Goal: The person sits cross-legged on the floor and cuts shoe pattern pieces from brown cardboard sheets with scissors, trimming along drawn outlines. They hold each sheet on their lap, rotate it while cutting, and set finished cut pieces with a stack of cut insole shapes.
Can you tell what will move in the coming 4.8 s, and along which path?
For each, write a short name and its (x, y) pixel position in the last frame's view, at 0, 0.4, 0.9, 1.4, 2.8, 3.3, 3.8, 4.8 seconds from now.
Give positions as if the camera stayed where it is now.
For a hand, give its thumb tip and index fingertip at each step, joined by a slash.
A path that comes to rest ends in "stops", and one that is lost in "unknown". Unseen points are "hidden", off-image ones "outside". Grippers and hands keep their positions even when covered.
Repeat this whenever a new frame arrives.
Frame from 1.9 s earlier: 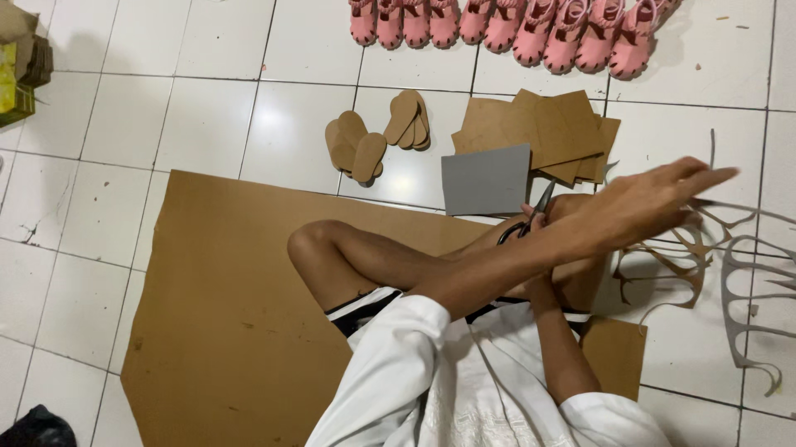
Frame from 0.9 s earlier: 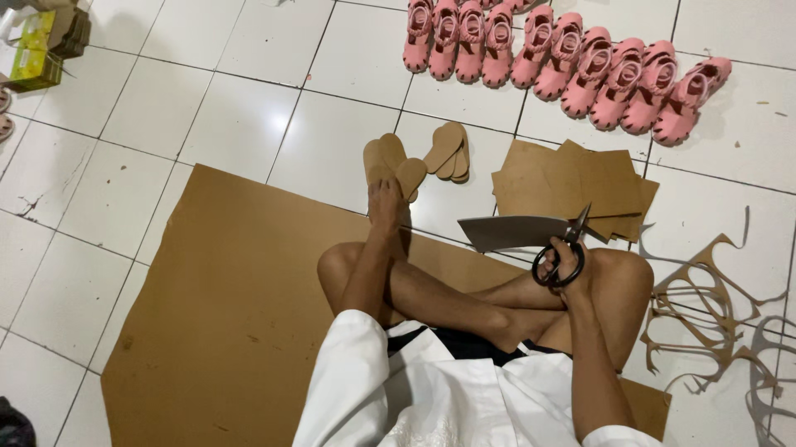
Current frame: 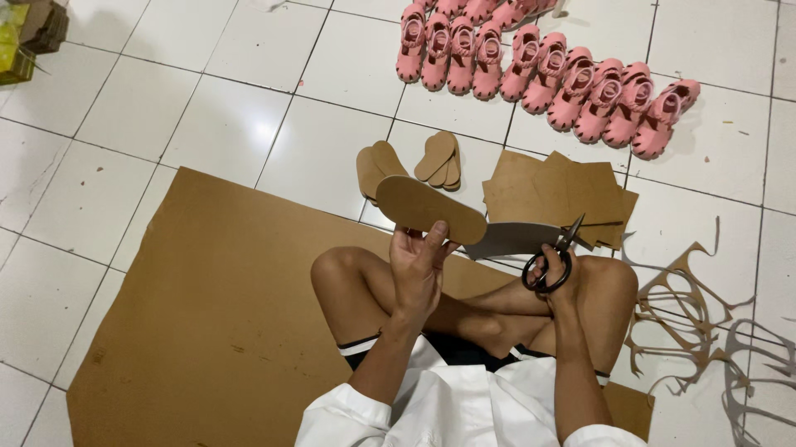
black-handled scissors: (556, 256) (548, 248) (512, 272) (510, 281) (532, 253) (552, 272) (528, 302) (517, 280)
brown insole with gray back: (430, 210) (426, 221) (418, 231) (417, 235) (470, 242) (477, 255) (461, 248) (441, 255)
left hand: (438, 229)/(426, 208) (443, 232)/(432, 215) (439, 245)/(426, 224) (442, 248)/(431, 234) (446, 246)/(440, 219) (456, 255)/(438, 220) (454, 257)/(455, 236) (409, 234)/(426, 239)
right hand: (539, 231)/(545, 234) (528, 232)/(543, 225) (494, 293)/(519, 254) (498, 300)/(517, 265) (496, 263)/(510, 243) (507, 278)/(526, 261) (481, 307)/(516, 281) (478, 288)/(494, 268)

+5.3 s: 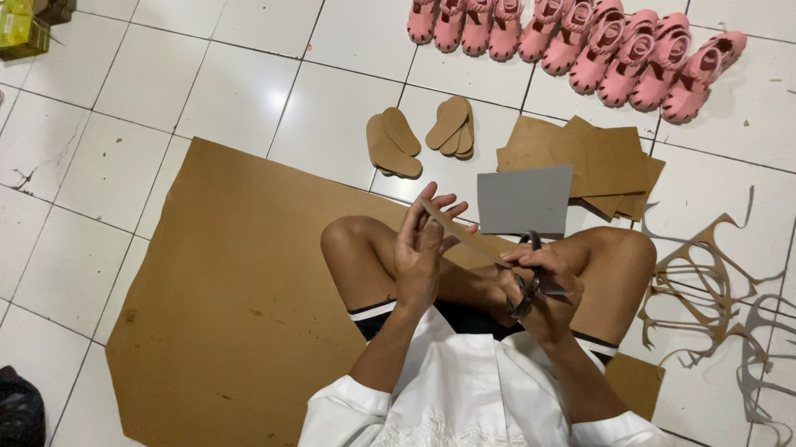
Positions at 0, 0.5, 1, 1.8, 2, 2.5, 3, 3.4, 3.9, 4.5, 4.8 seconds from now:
black-handled scissors: (532, 281) (532, 277) (526, 279) (548, 212) (550, 230) (612, 213) (611, 224) (610, 229) (613, 230) (605, 230) (604, 233)
gray-backed cardboard sheet with outlines: (525, 201) (525, 201) (525, 201) (491, 191) (504, 180) (540, 188) (544, 206) (543, 215) (540, 213) (521, 202) (521, 203)
brown insole with gray back: (464, 235) (471, 230) (404, 171) (408, 134) stops
left hand: (433, 223)/(434, 191) (455, 235)/(446, 201) (378, 168)/(372, 169) (490, 217)/(472, 189) (480, 203)/(497, 206) (435, 190)/(418, 183) (481, 216)/(486, 210) (485, 224)/(488, 207) (488, 221)/(491, 208) (470, 218)/(474, 203) (473, 222)/(477, 209)
right hand: (504, 274)/(525, 257) (510, 264)/(526, 263) (500, 276)/(522, 259) (514, 203)/(534, 199) (524, 212)/(539, 214) (562, 204)/(588, 193) (568, 219)/(594, 201) (571, 230)/(591, 227) (575, 227)/(597, 231) (611, 222)/(588, 216) (621, 223)/(580, 210)

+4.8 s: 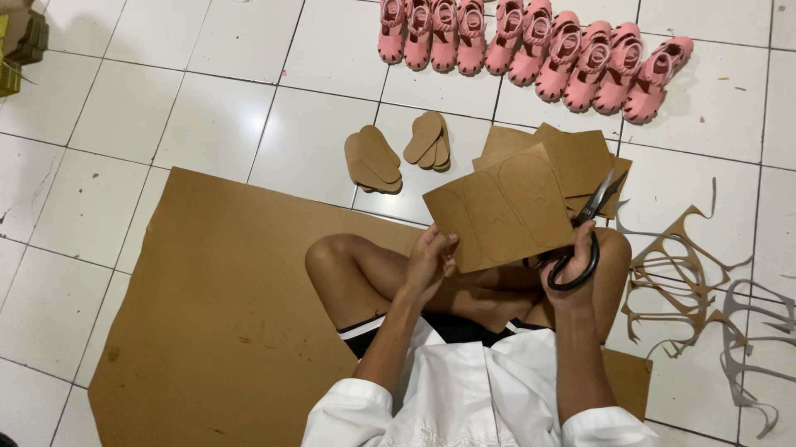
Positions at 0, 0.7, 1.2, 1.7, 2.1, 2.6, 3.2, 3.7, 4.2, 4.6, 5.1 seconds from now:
black-handled scissors: (582, 232) (496, 266) (603, 445) (611, 376) (617, 324) (475, 261) (471, 255) (474, 254) (477, 253) (479, 255) (472, 258)
gray-backed cardboard sheet with outlines: (499, 209) (441, 160) (467, 164) (469, 166) (448, 164) (444, 153) (452, 158) (458, 160) (467, 167) (469, 169) (471, 177)
left hand: (456, 231)/(459, 217) (414, 186)/(409, 169) (430, 196)/(424, 175) (431, 200)/(425, 178) (421, 196)/(414, 178) (417, 185)/(413, 170) (421, 195)/(416, 177) (428, 196)/(421, 177) (433, 204)/(426, 182) (436, 207)/(430, 184) (429, 195)/(421, 171)
right hand: (597, 221)/(558, 211) (481, 269)/(483, 246) outside unknown

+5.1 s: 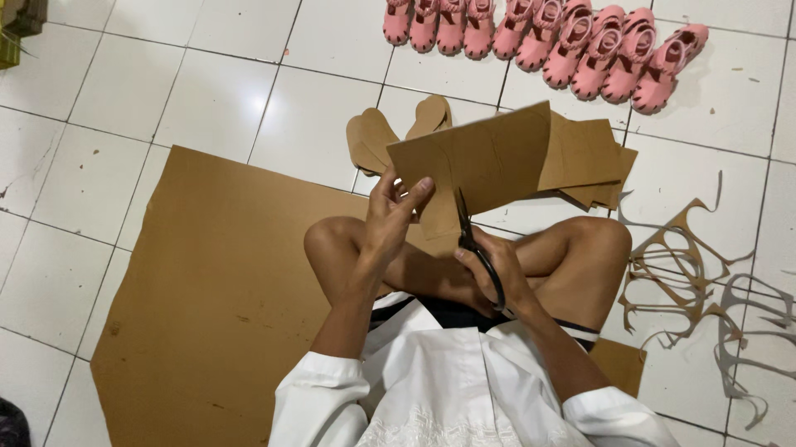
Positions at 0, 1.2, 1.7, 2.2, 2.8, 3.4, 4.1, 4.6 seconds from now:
black-handled scissors: (471, 246) (485, 253) (481, 251) (483, 248) (487, 248) (488, 243) (492, 244) (495, 242)
gray-backed cardboard sheet with outlines: (473, 164) (486, 189) (487, 193) (491, 199) (500, 205) (505, 212) (511, 220) (505, 217)
left hand: (430, 181)/(423, 156) (444, 193)/(441, 181) (445, 198)/(443, 187) (448, 205)/(449, 193) (456, 213)/(456, 200) (462, 220)/(462, 206) (464, 219)/(463, 206) (468, 226)/(468, 207)
right hand: (459, 249)/(461, 246) (465, 249)/(463, 240) (474, 253)/(475, 251) (472, 248)/(470, 245) (475, 247)/(476, 245) (477, 247)/(479, 242) stops

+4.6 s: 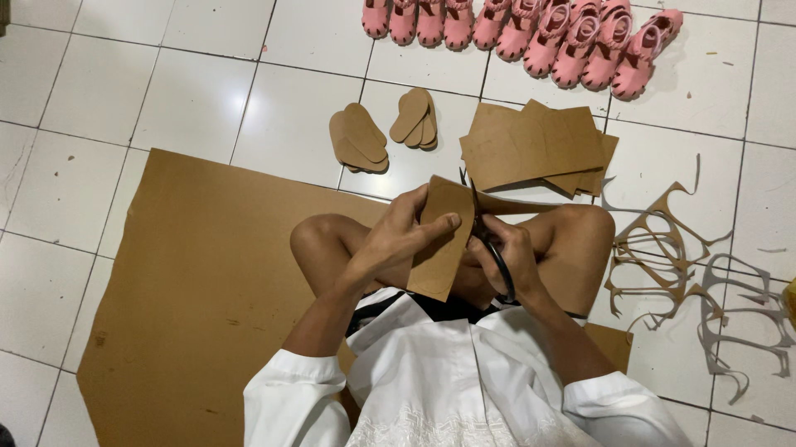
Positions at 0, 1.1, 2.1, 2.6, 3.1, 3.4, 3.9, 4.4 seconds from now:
black-handled scissors: (483, 233) (481, 217) (467, 206) (470, 207) (475, 210) (477, 211) (477, 217) (466, 213)
gray-backed cardboard sheet with outlines: (491, 207) (496, 200) (534, 147) stops
narrow brown cardboard insole blank: hidden (427, 190) (402, 192) (405, 188) (408, 192) (409, 195) (406, 198) (400, 183)
left hand: (455, 219)/(454, 200) (447, 206)/(422, 157) (430, 189)/(407, 158) (432, 189)/(415, 155) (439, 195)/(424, 159) (440, 198)/(429, 160) (439, 206)/(433, 166) (427, 192)/(419, 183)
right hand: (468, 238)/(472, 235) (462, 216)/(469, 222) (448, 207)/(451, 213) (452, 211)/(455, 212) (456, 212)/(458, 213) (458, 215)/(461, 213) (459, 221)/(458, 213) (449, 218)/(452, 217)

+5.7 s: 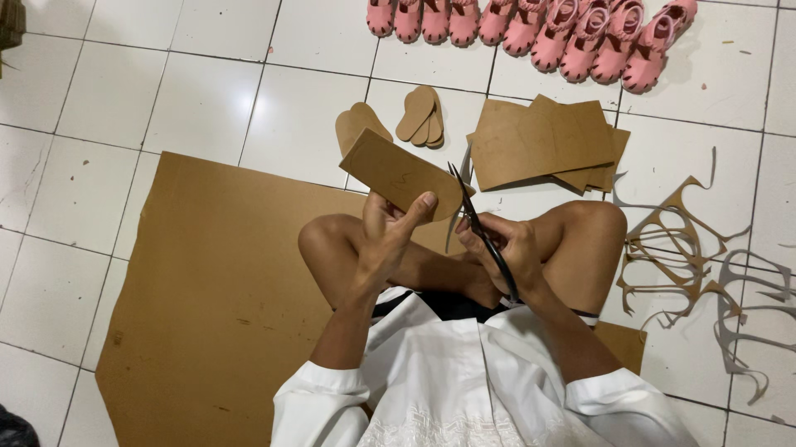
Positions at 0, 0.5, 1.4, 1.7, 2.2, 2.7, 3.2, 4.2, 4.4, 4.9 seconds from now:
black-handled scissors: (478, 228) (478, 230) (479, 229) (484, 231) (474, 233) (475, 233) (479, 236) (483, 241) (483, 239) (488, 243)
narrow brown cardboard insole blank: (400, 175) (399, 172) (406, 172) (414, 175) (429, 188) (429, 187) (434, 190) (437, 192) (439, 193) (446, 203)
left hand: (429, 196)/(425, 183) (426, 196)/(419, 179) (423, 195)/(419, 174) (425, 193)/(424, 180) (435, 204)/(436, 185) (435, 201)/(436, 183) (439, 204)/(440, 184) (444, 209)/(444, 186) (445, 209)/(446, 187) (437, 196)/(435, 173)
right hand: (460, 233)/(462, 230) (461, 237)/(467, 239) (467, 234)/(476, 242) (467, 241)/(469, 226) (462, 247)/(461, 229) (460, 247)/(463, 232) (464, 246)/(470, 241) (467, 248)/(471, 242) (467, 248)/(473, 247) (468, 247)/(465, 225)

